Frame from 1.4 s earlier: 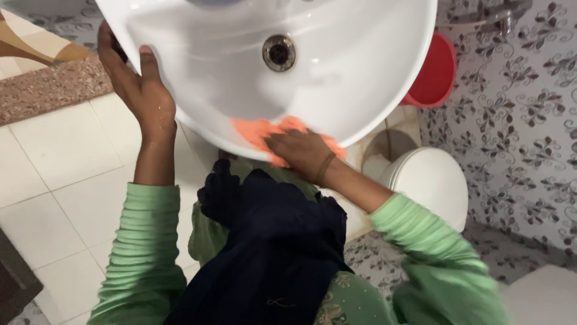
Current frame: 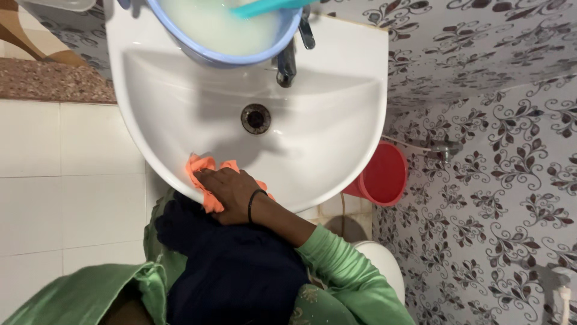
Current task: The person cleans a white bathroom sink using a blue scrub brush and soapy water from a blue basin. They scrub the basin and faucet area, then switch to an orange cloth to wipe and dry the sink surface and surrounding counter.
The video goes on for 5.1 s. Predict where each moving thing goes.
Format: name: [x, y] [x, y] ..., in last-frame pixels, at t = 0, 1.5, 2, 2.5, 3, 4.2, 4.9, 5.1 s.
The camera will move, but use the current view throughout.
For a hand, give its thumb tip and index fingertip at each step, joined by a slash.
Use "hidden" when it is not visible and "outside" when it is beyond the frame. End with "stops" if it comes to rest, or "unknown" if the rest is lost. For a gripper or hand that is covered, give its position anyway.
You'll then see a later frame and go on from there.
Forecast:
orange cloth: [215, 179] [294, 183] [166, 139] [329, 107] [176, 167] [334, 119] [293, 164] [355, 102]
left hand: [238, 175]/[217, 144] [129, 90]/[75, 57] [120, 73]/[90, 46] [126, 75]/[89, 48] [118, 73]/[89, 47] [114, 68]/[92, 49] [121, 70]/[95, 47] [127, 71]/[99, 48]
right hand: [216, 215]/[196, 175] [288, 211]/[275, 192] [145, 160]/[148, 127] [294, 132]/[303, 103] [168, 201]/[167, 166] [306, 128]/[313, 103] [290, 180]/[277, 165] [328, 120]/[330, 91]

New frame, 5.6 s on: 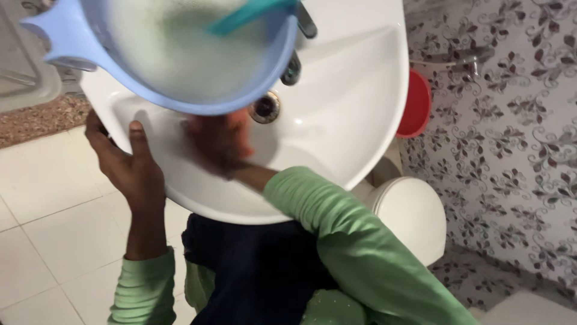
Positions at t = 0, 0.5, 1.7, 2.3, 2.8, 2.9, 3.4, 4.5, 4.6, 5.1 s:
orange cloth: [230, 134] [300, 176] [402, 68] [336, 185] [350, 65] [360, 58] [387, 89] [293, 186] [325, 171] [134, 146]
left hand: [134, 124]/[100, 109] [140, 132]/[98, 112] [146, 139]/[109, 119] [153, 128]/[113, 105] [148, 128]/[109, 105] [147, 129]/[108, 106] [152, 129]/[116, 106] [140, 128]/[91, 109] [141, 134]/[95, 115] [67, 130]/[93, 111]
right hand: [166, 158]/[167, 123] [295, 218]/[276, 206] [380, 79]/[384, 68] [306, 204]/[309, 194] [352, 86]/[342, 78] [365, 74]/[354, 69] [383, 104]/[383, 98] [298, 213]/[292, 192] [326, 199]/[320, 182] [130, 177]/[108, 144]

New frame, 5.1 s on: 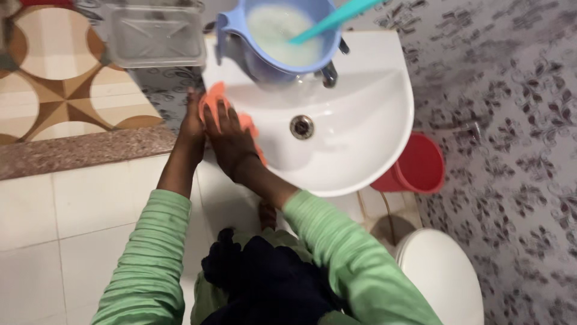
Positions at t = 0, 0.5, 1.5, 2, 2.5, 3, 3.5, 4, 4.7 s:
orange cloth: [225, 116] [210, 74] [279, 96] [242, 87] [238, 132] [212, 93] [198, 74] [238, 146] [217, 82]
left hand: [191, 95]/[201, 93] [172, 142]/[186, 137] [254, 15]/outside [248, 16]/[226, 13] [248, 13]/[230, 6] [172, 77]/[166, 61] [158, 108]/[156, 97] [171, 104]/[171, 96] [169, 113]/[171, 105]
right hand: [216, 139]/[210, 111] [179, 67]/[188, 46] [307, 67]/[292, 65] [263, 79]/[234, 71] [239, 156]/[247, 140] [198, 104]/[201, 74] [193, 68]/[195, 47] [236, 158]/[231, 153] [195, 73]/[194, 56]

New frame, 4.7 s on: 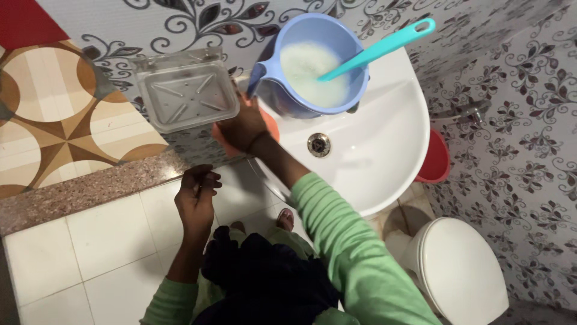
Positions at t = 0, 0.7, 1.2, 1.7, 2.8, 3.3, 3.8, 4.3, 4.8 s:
orange cloth: [243, 131] [314, 218] [243, 139] [234, 101] [251, 143] [308, 208] [269, 174] [393, 189] [425, 159]
left hand: [209, 178]/[209, 169] [239, 168]/[229, 157] [219, 172]/[209, 161] [219, 140]/[235, 132] [243, 164]/[248, 153] [323, 222]/[314, 213] [290, 190]/[281, 186] [389, 209]/[388, 199] [428, 184]/[426, 172]
right hand: [221, 126]/[217, 109] [310, 228]/[294, 218] [240, 137]/[234, 120] [220, 131]/[208, 111] [247, 167]/[243, 147] [322, 228]/[315, 198] [286, 196]/[287, 171] [400, 199]/[392, 190] [422, 168]/[423, 159]

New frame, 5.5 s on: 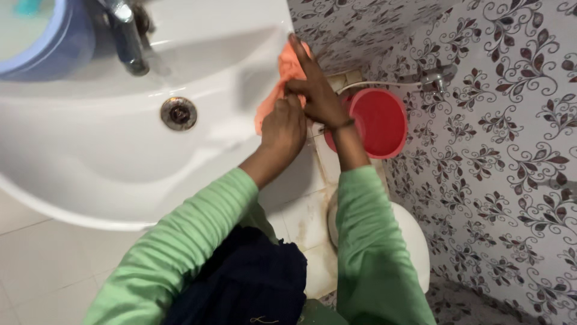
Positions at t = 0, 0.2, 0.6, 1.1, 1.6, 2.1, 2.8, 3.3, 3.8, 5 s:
orange cloth: [282, 83] [273, 25] [283, 30] [285, 2] outside outside [313, 4] [309, 21] [307, 86] [233, 148]
left hand: [303, 114]/[291, 106] [302, 71]/[288, 70] [311, 71]/[285, 42] [264, 46]/[265, 7] [215, 68]/[172, 8] [305, 60]/outside [319, 74]/[321, 18] [315, 81]/[322, 26] [304, 150]/[306, 102] [252, 193]/[241, 145]
right hand: [286, 91]/[287, 89] [284, 44]/[275, 39] [288, 46]/[282, 45] [275, 20]/outside [158, 26]/outside [277, 25]/outside [299, 32]/[309, 1] [295, 45]/[308, 9] [314, 84]/[321, 84] [245, 169]/[251, 156]

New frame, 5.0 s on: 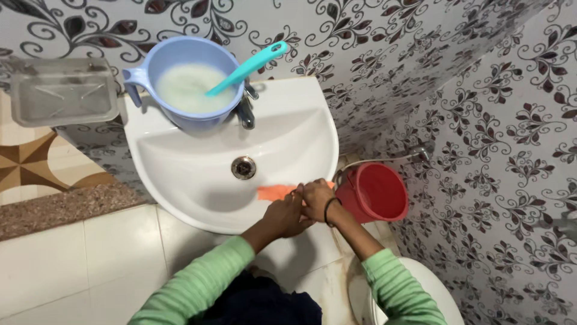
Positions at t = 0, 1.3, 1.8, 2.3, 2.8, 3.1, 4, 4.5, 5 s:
orange cloth: [288, 191] [209, 180] [314, 144] [172, 174] [295, 171] [231, 223] [205, 222] [178, 171] [230, 177]
left hand: [309, 222]/[297, 187] [161, 183]/[132, 166] [160, 178]/[141, 166] [157, 176]/[141, 163] [157, 176]/[147, 164] [154, 180]/[145, 169] [151, 176]/[142, 164] [152, 179]/[144, 166] [157, 180]/[146, 168]
right hand: [296, 209]/[299, 200] [185, 187]/[196, 164] [294, 172]/[305, 154] [167, 198]/[169, 182] [274, 205]/[280, 180] [234, 214]/[229, 197] [211, 231]/[205, 207] [177, 198]/[180, 174] [222, 203]/[223, 179]

